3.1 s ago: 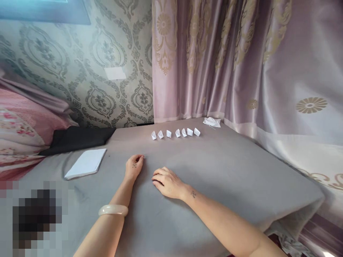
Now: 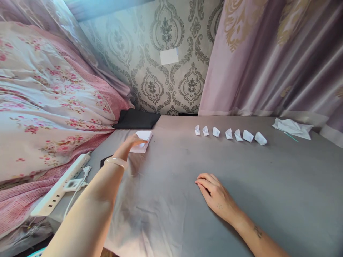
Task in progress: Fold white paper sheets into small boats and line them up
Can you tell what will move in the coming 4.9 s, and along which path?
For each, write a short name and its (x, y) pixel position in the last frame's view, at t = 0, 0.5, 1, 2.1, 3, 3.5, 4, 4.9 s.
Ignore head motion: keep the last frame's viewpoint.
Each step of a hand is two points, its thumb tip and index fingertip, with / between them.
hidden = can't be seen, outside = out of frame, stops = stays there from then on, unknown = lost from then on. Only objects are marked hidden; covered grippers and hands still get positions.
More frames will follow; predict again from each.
white paper sheet: (142, 139) (142, 139) hidden (203, 167) (210, 174) (211, 173) (210, 172) (206, 171)
right hand: (202, 184)/(196, 186) (202, 184)/(196, 186) (202, 183)/(195, 185) (216, 178)/(209, 178) (221, 174)/(222, 168) (222, 174)/(220, 172) (223, 185)/(217, 184) (218, 174)/(224, 182)

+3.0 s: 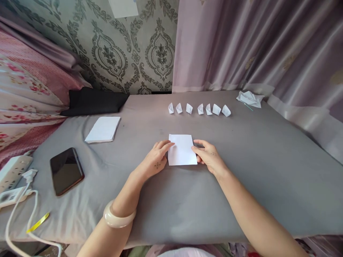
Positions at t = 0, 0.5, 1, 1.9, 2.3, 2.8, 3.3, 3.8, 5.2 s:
left hand: (163, 156)/(175, 144) (167, 152)/(176, 148) (174, 153)/(176, 156) (170, 151)/(169, 158) (170, 151)/(169, 158) (170, 151)/(169, 158) (169, 153)/(174, 154) (170, 154)/(172, 152) (178, 140)/(173, 136)
right hand: (192, 147)/(193, 142) (193, 147)/(191, 146) (194, 156)/(189, 157) (190, 148)/(195, 154) (190, 148)/(195, 154) (193, 149)/(196, 154) (192, 151)/(185, 155) (176, 169)/(174, 155) (185, 145)/(184, 150)

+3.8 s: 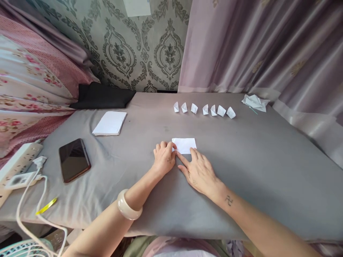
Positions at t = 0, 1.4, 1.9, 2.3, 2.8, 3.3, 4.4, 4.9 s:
left hand: (174, 151)/(175, 149) (183, 137)/(179, 132) (182, 135)/(180, 133) (179, 132)/(178, 144) (170, 130)/(169, 137) (177, 145)/(187, 140) (180, 146)/(181, 148) (178, 139)/(177, 146)
right hand: (180, 165)/(178, 151) (190, 143)/(188, 148) (188, 144)/(190, 152) (187, 145)/(190, 154) (187, 147)/(187, 154) (194, 140)/(192, 148) (191, 145)/(189, 147) (191, 139)/(194, 147)

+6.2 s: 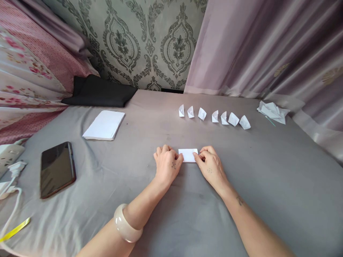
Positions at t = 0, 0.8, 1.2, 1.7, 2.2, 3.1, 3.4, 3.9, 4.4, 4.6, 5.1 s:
white paper sheet: (188, 155) (188, 156) (188, 155) (189, 156) (188, 157) (190, 155) (191, 156) (197, 154) (195, 156) (195, 156) (180, 152)
left hand: (180, 155)/(178, 163) (180, 155)/(178, 162) (180, 155)/(177, 161) (180, 158)/(184, 156) (178, 162)/(185, 156) (186, 163)/(180, 151) (185, 161)/(184, 159) (191, 157)/(192, 156) (188, 161)/(192, 161) (189, 162)/(193, 159) (177, 151)/(173, 146)
right hand: (195, 153)/(199, 162) (195, 153)/(200, 162) (195, 154)/(199, 159) (196, 163)/(188, 160) (182, 176)/(182, 160) (194, 159)/(196, 144) (194, 162)/(193, 152) (198, 157)/(195, 153) (202, 161)/(199, 159) (200, 161)/(199, 163) (194, 169)/(185, 169)

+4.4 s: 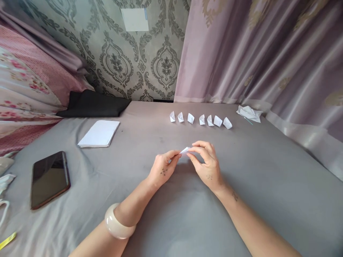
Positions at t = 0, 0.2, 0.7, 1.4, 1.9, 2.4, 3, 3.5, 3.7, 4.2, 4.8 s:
white paper sheet: (185, 151) (185, 151) (172, 149) (171, 155) (170, 154) stops
left hand: (180, 156)/(183, 157) (180, 156)/(184, 154) (169, 149)/(166, 146) (158, 150)/(159, 147) (167, 168)/(171, 166) (165, 163)/(167, 164) (165, 159)/(166, 164) stops
right hand: (191, 154)/(188, 152) (190, 154)/(189, 156) (185, 162)/(178, 164) (181, 165)/(174, 167) (179, 167)/(174, 160) (179, 160)/(175, 161) (178, 155)/(178, 160) stops

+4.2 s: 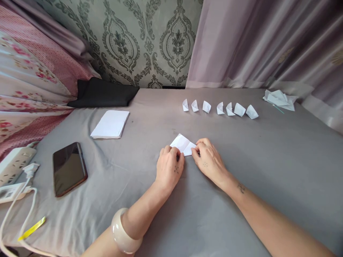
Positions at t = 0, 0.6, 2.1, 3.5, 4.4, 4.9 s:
left hand: (180, 154)/(180, 158) (180, 154)/(179, 158) (175, 149)/(173, 145) (185, 158)/(185, 160) (186, 154)/(184, 158) (184, 154)/(179, 155)
right hand: (194, 148)/(195, 153) (194, 149)/(195, 152) (184, 165)/(183, 153) (202, 163)/(188, 164) (207, 163)/(186, 161) (201, 164)/(187, 165)

